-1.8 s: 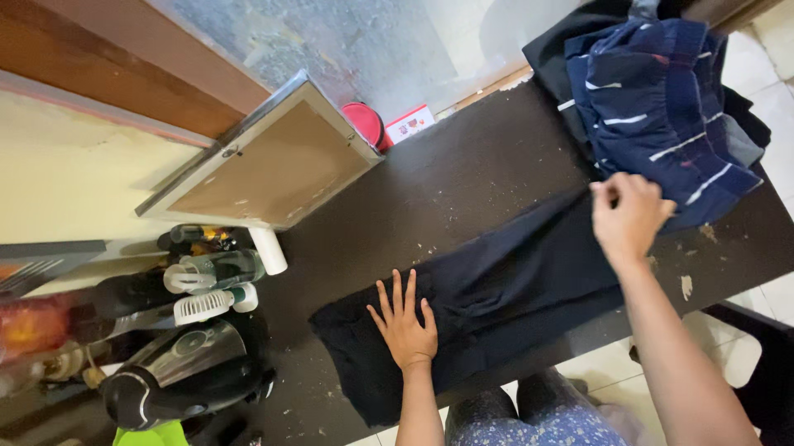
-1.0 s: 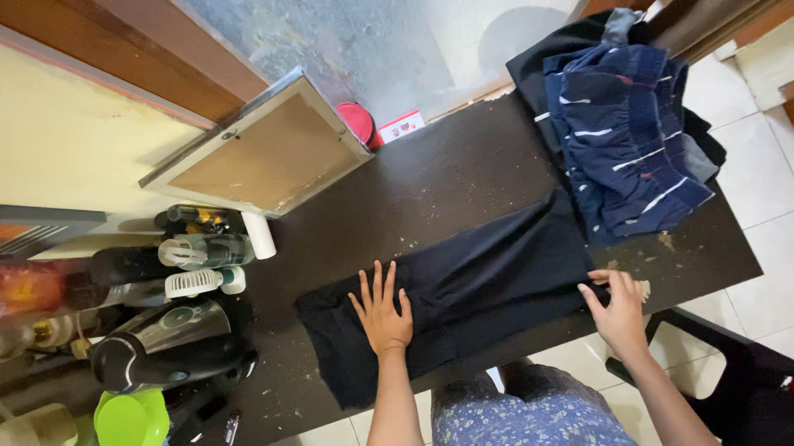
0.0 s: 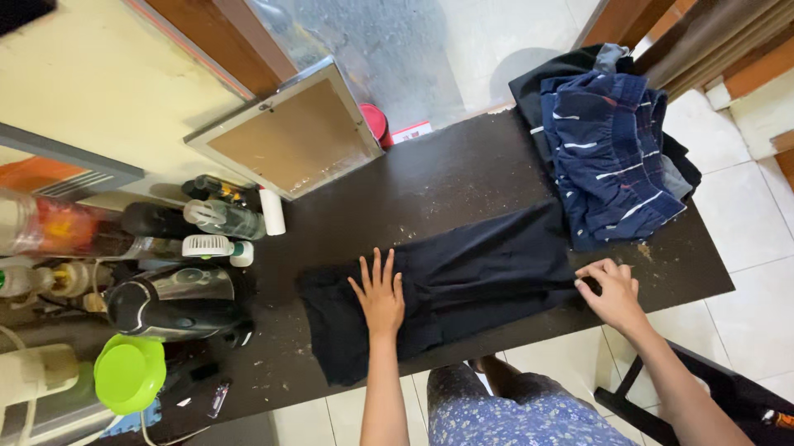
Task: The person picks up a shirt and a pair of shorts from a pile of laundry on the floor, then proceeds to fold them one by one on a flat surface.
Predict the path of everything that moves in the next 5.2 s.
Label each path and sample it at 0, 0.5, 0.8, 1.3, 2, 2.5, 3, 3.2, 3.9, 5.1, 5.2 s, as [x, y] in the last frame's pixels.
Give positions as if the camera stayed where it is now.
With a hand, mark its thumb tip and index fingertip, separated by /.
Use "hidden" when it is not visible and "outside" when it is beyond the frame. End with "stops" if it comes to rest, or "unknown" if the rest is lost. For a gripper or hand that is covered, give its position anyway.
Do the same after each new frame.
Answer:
black T-shirt with white logo: [440, 287] [442, 298] [438, 302] [436, 292] [463, 293] [400, 304] [410, 303] [407, 300] [423, 305] [422, 293] [426, 294]
left hand: [399, 274]/[391, 250] [469, 300]/[451, 261] [470, 305]/[465, 270] [478, 329]/[479, 295] [491, 299]/[490, 285] [403, 295]/[424, 277] [362, 304]/[374, 299] [364, 299]/[366, 289] [418, 325]/[400, 271] [419, 334]/[393, 272] [418, 333]/[395, 273]
right hand: [576, 287]/[577, 277] [576, 279]/[584, 276] [558, 269]/[568, 263] [520, 271]/[543, 261] [557, 272]/[558, 242] [421, 325]/[427, 271] [414, 336]/[405, 324] [432, 323]/[427, 297] [412, 297]/[413, 260] [450, 316]/[454, 283] [463, 312]/[475, 278]

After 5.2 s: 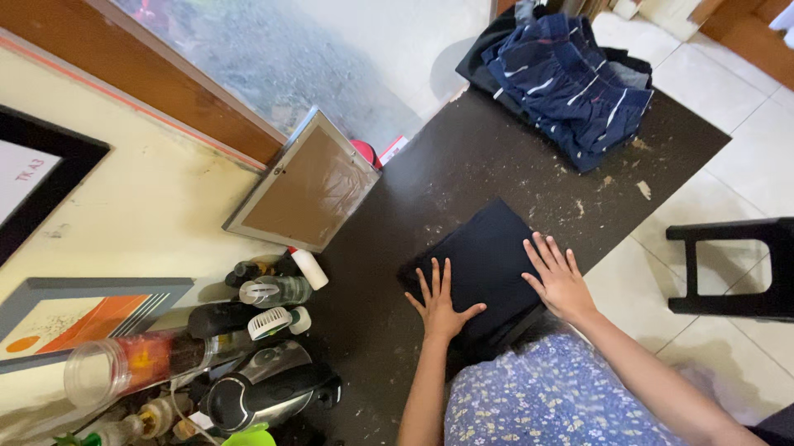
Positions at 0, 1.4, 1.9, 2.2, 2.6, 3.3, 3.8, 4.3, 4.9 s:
black T-shirt with white logo: [481, 273] [479, 221] [480, 232] [480, 250] stops
left hand: [486, 311]/[446, 262] [431, 299]/[424, 280] [438, 281]/[429, 281] [492, 329]/[484, 329] [442, 288]/[444, 282] [433, 289]/[432, 292] [418, 238]/[419, 222] [402, 228]/[399, 227] [425, 205]/[421, 203]
right hand: [522, 278]/[524, 243] [492, 317]/[485, 304] [515, 300]/[501, 274] [534, 279]/[533, 260] [500, 302]/[510, 256] [518, 263]/[517, 227] [507, 263]/[522, 220] [507, 264]/[521, 221] [522, 207]/[525, 201]

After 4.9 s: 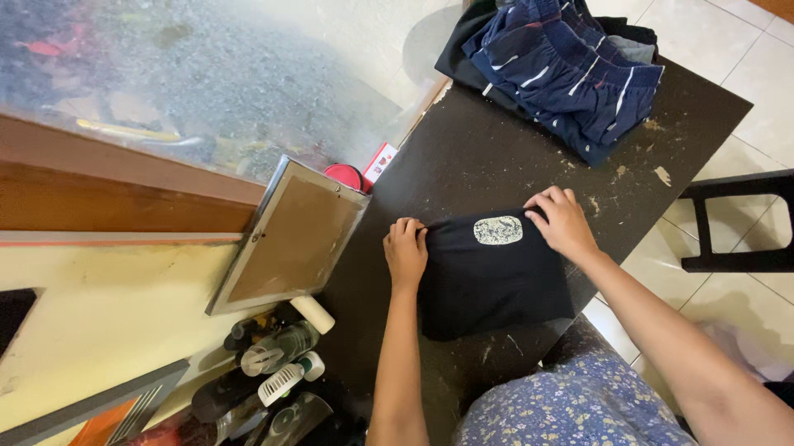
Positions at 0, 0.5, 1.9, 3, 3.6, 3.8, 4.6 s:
black T-shirt with white logo: [493, 273] [495, 270] [486, 262] [488, 259] [489, 274] [499, 283] [622, 306]
left hand: [424, 229]/[420, 227] [422, 218]/[419, 224] [429, 302]/[410, 295] [432, 332]/[433, 338] [458, 320]/[507, 310] [467, 301]/[484, 290] [652, 309]/[631, 287]
right hand: [528, 215]/[530, 207] [534, 201]/[539, 200] [520, 300]/[520, 256] [533, 253]/[562, 233] [526, 275]/[524, 261] [539, 299]/[542, 279] outside/[771, 349]

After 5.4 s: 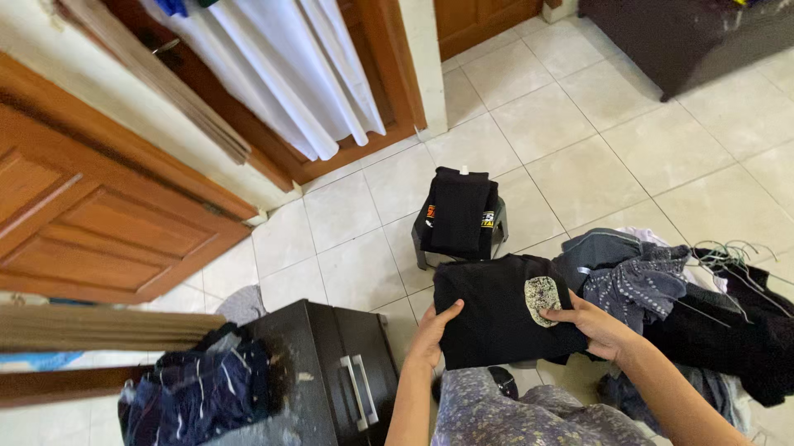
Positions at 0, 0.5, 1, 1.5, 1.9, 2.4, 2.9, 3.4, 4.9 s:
black T-shirt with white logo: [506, 310] [489, 283] [457, 249] [451, 197] [471, 200] stops
gray shorts with dotted stripes: [635, 285] [635, 285] [635, 285] [635, 285] [635, 285] [635, 285] [635, 285] [652, 281] [668, 276]
left hand: [461, 302]/[452, 295] [452, 269]/[435, 267] [427, 232]/[419, 235] [426, 180]/[418, 178] [416, 234]/[404, 224] [451, 207]/[452, 208] [529, 221]/[533, 224] [570, 250]/[573, 252] [680, 241]/[679, 244]
right hand: [542, 310]/[539, 290] [520, 277]/[522, 266] [485, 236]/[486, 239] [482, 195]/[487, 185] [483, 256]/[497, 247] [522, 252]/[523, 249] [598, 306]/[602, 305] [637, 326]/[633, 310] [677, 310]/[669, 334]

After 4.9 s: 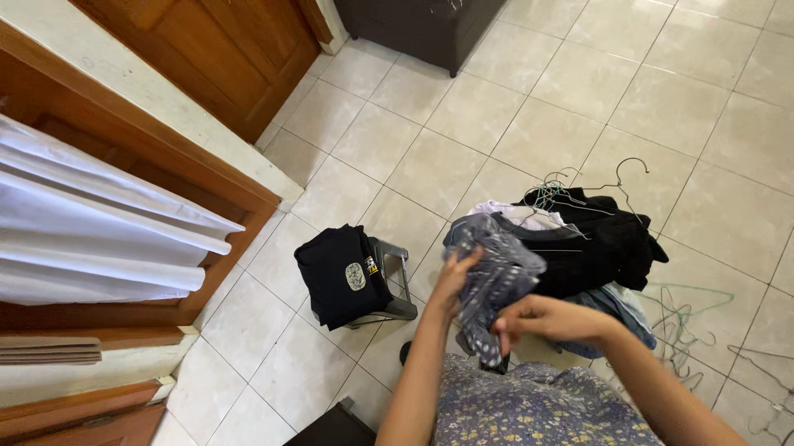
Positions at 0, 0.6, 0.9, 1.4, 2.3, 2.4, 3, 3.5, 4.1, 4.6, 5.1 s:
gray shorts with dotted stripes: [493, 279] [466, 278] [454, 265] [510, 273] [382, 305] [399, 311] [272, 438] outside [233, 397] [251, 347] [233, 443]
left hand: [481, 248]/[486, 245] [453, 242]/[456, 228] [419, 250]/[414, 230] [456, 262]/[446, 243] [415, 313]/[399, 283] [423, 343]/[410, 301] outside outside outside outside outside
right hand: [501, 328]/[509, 350] [490, 299]/[488, 242] [509, 254]/[503, 229] [472, 251]/[453, 231] [358, 299]/[336, 307] [339, 314]/[311, 324] [265, 442]/[250, 428] outside outside/[151, 389] [298, 232]/[294, 238] [273, 245]/[273, 247]

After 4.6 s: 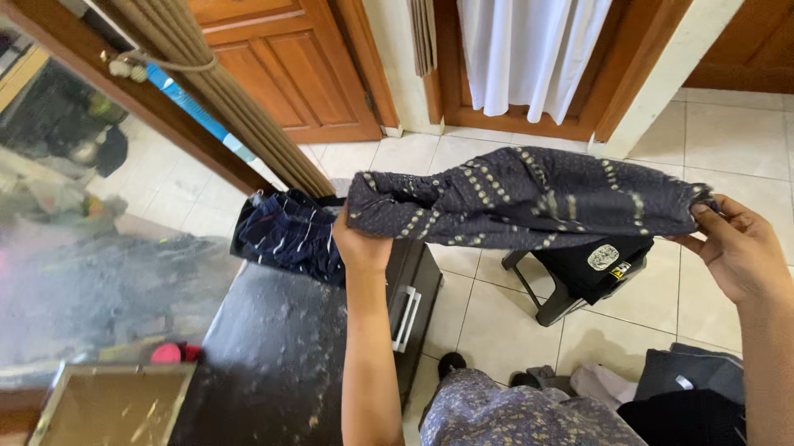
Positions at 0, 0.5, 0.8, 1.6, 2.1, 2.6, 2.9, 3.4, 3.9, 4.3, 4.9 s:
gray shorts with dotted stripes: [521, 201] [440, 220] [376, 254] [346, 310] [300, 338] [250, 335] [245, 326] [247, 311] [312, 287] [311, 318] [272, 344]
left hand: [349, 200]/[363, 185] [244, 243]/[272, 215] [215, 280]/[246, 252] [316, 324]/[332, 271] [245, 337]/[258, 312] [145, 411]/[153, 388] [142, 405]/[154, 376] [284, 299]/[237, 280] [258, 339]/[244, 345] [228, 371]/[199, 382] [176, 413]/[157, 410]
right hand: [700, 206]/[683, 203] [624, 180]/[617, 180] [533, 203]/[531, 203] [345, 289]/[330, 285] [307, 313]/[300, 322] [301, 225]/[292, 217] [314, 169]/[310, 155] [290, 292]/[242, 252] [321, 206]/[290, 222] [303, 249]/[288, 278] [293, 278]/[287, 263]

